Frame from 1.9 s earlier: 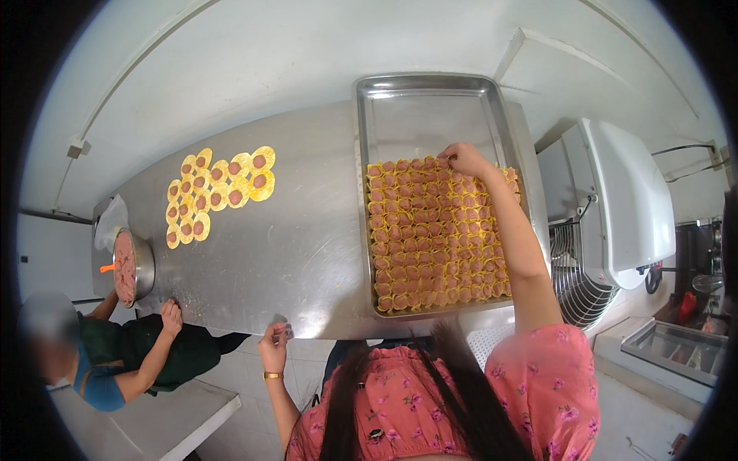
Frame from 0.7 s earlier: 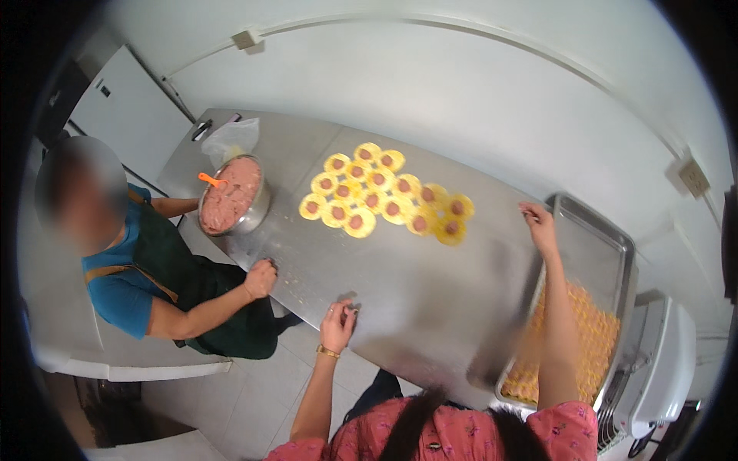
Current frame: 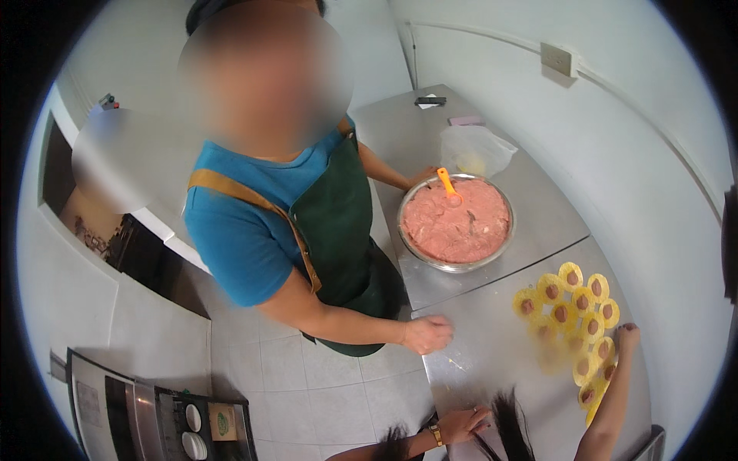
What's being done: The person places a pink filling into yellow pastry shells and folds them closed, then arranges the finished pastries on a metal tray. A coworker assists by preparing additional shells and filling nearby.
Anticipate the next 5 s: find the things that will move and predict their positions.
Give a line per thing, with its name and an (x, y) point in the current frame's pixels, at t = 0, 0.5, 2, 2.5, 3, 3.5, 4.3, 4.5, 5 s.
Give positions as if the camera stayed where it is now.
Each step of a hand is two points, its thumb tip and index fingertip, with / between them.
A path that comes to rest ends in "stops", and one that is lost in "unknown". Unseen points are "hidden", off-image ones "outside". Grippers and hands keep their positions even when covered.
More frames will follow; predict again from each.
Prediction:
yellow pastry shell with pink filling: (608, 312) (608, 312) (632, 328) (558, 437) (515, 459) (514, 460) outside stops
left hand: (483, 426)/(488, 411) (488, 423)/(491, 411) (485, 421)/(487, 411) (492, 416)/(498, 409) (496, 444)/(507, 433) (504, 440)/(511, 432) (486, 452)/(493, 447) (483, 455)/(491, 448) (475, 453)/(481, 448)
right hand: (622, 328)/(624, 326) (617, 322)/(620, 322) (637, 330)/(634, 323) (565, 433)/(561, 420) (526, 451)/(534, 444) (526, 447)/(526, 445) outside outside outside

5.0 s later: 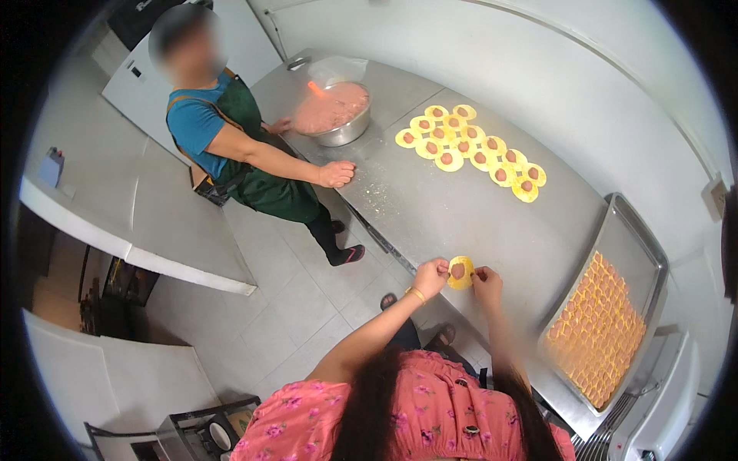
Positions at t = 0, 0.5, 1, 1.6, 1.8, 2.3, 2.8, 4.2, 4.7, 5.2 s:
yellow pastry shell with pink filling: (460, 272) (461, 269) (465, 267) (467, 265) (466, 265) (468, 264) (474, 257) (474, 280) stops
left hand: (445, 273)/(447, 266) (449, 265)/(451, 258) (453, 263)/(456, 255) (456, 268)/(459, 258) (454, 267)/(460, 253) (459, 265)/(462, 257) (466, 257)/(465, 254) (470, 284)/(473, 274) (469, 282)/(469, 271) (466, 281)/(467, 271)

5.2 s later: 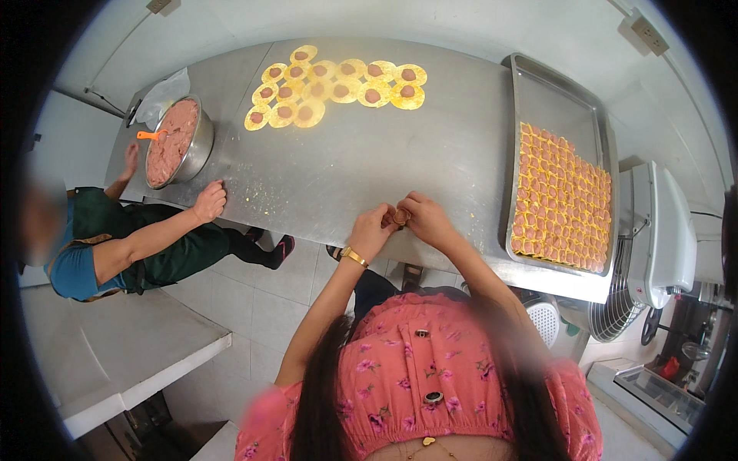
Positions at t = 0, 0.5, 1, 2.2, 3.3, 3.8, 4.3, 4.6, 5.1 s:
yellow pastry shell with pink filling: (399, 217) (400, 216) (402, 214) (399, 205) (398, 206) hidden hidden hidden (568, 174)
yellow pastry shell with pink filling: (303, 55) (303, 55) (303, 55) (303, 55) (303, 55) (303, 55) (303, 55) (303, 53) (294, 41)
left hand: (396, 224)/(392, 214) (395, 224)/(392, 209) (398, 220)/(396, 207) (394, 213)/(391, 201) (395, 215)/(393, 206) (291, 81)/(293, 82) (299, 69)/(297, 68) (306, 60)/(309, 64) (274, 50)/(283, 48)
right hand: (412, 218)/(402, 207) (408, 217)/(401, 204) (410, 218)/(404, 205) (409, 204)/(404, 195) (408, 207)/(404, 199) (407, 215)/(404, 202) (407, 226)/(409, 211) (416, 223)/(417, 208) (561, 185)/(568, 172)

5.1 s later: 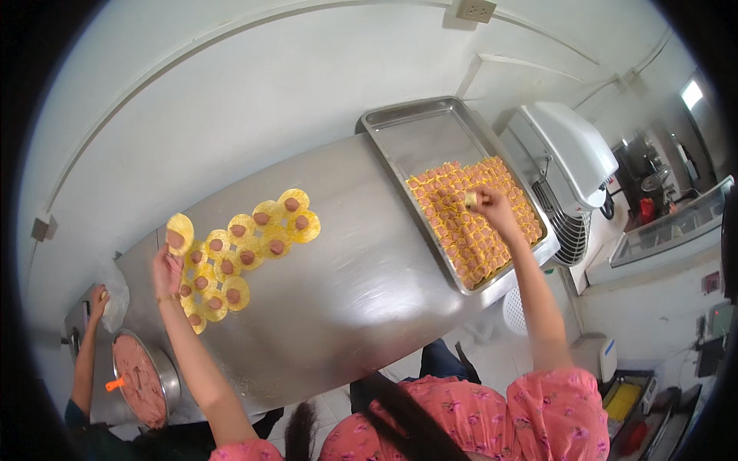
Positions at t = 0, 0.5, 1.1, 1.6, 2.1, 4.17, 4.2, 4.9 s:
yellow pastry shell with pink filling: (472, 199) (466, 154) (461, 163) (455, 165) (465, 169) stops
yellow pastry shell with pink filling: (179, 235) (361, 355) (399, 350) (402, 345) (409, 331) (377, 321) (379, 322) (389, 318)
left hand: (163, 244)/(170, 237) (324, 374)/(325, 361) (357, 371)/(356, 360) (359, 366)/(357, 354) (363, 344)/(362, 332) (365, 320)/(364, 319) (365, 320)/(363, 320) (381, 324)/(377, 322)
right hand: (469, 207)/(468, 192) (452, 158)/(447, 152) (447, 164)/(440, 163) (446, 166)/(433, 166) (446, 142)/(437, 136) (387, 312)/(382, 308) (388, 314)/(382, 309) (395, 313)/(383, 304)

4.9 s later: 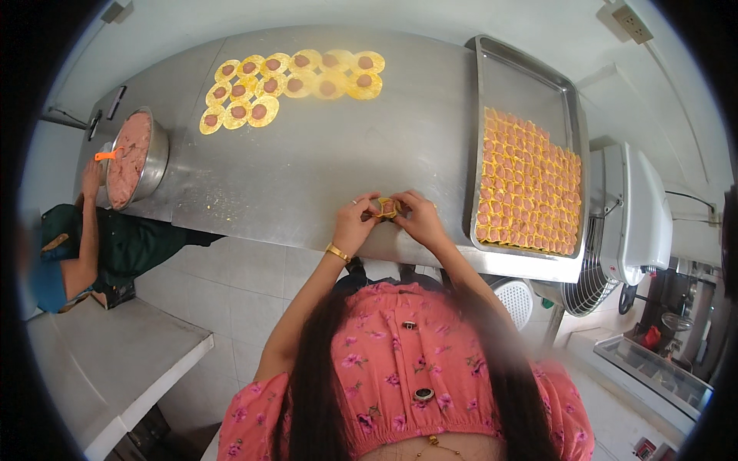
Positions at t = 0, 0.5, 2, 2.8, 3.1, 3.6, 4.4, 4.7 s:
yellow pastry shell with pink filling: (387, 207) (395, 209) (396, 207) (398, 205) (397, 202) (399, 201) stops
left hand: (377, 217)/(375, 212) (390, 216)/(387, 202) (391, 216)/(386, 205) (395, 210)/(391, 201) (395, 209)/(390, 198) (393, 204)/(387, 194) (399, 206)/(394, 196) (393, 203)/(390, 194)
right hand: (397, 215)/(392, 199) (407, 215)/(398, 199) (409, 214)/(402, 199) (407, 213)/(400, 196) (407, 209)/(400, 196) (409, 203)/(405, 193) (406, 204)/(402, 189) (407, 206)/(404, 183)

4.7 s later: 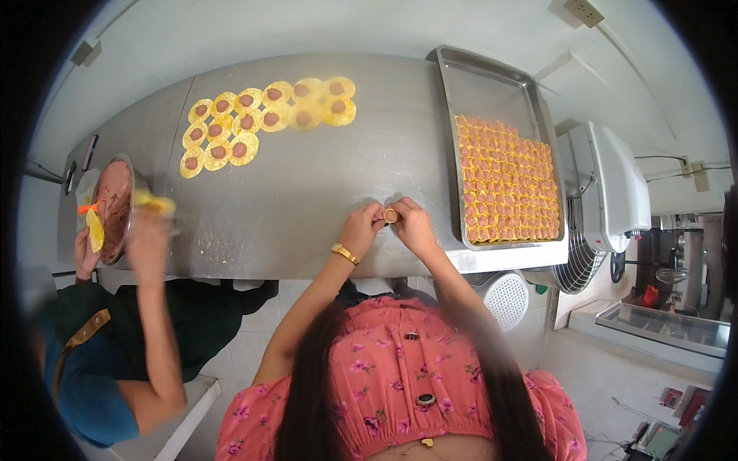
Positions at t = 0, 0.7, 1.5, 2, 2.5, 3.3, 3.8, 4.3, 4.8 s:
yellow pastry shell with pink filling: (390, 216) (410, 198) (501, 132) (505, 133) (503, 133) hidden hidden hidden hidden
yellow pastry shell with pink filling: (199, 111) (199, 111) (199, 111) (199, 111) (199, 111) (199, 111) (199, 111) (199, 111) (207, 91)
left hand: (383, 222)/(379, 213) (365, 224)/(367, 217) (351, 294)/(348, 287) (359, 290)/(356, 281) (360, 295)/(356, 287) (340, 276)/(337, 266) (268, 309)/(265, 305) (268, 348)/(264, 343) (251, 337)/(250, 333)
right hand: (396, 223)/(390, 201) (410, 206)/(410, 192) (504, 133)/(501, 129) (510, 134)/(503, 130) (509, 132)/(499, 126) (486, 93)/(477, 83) (249, 87)/(246, 86) (224, 104)/(225, 100) (219, 83)/(220, 86)

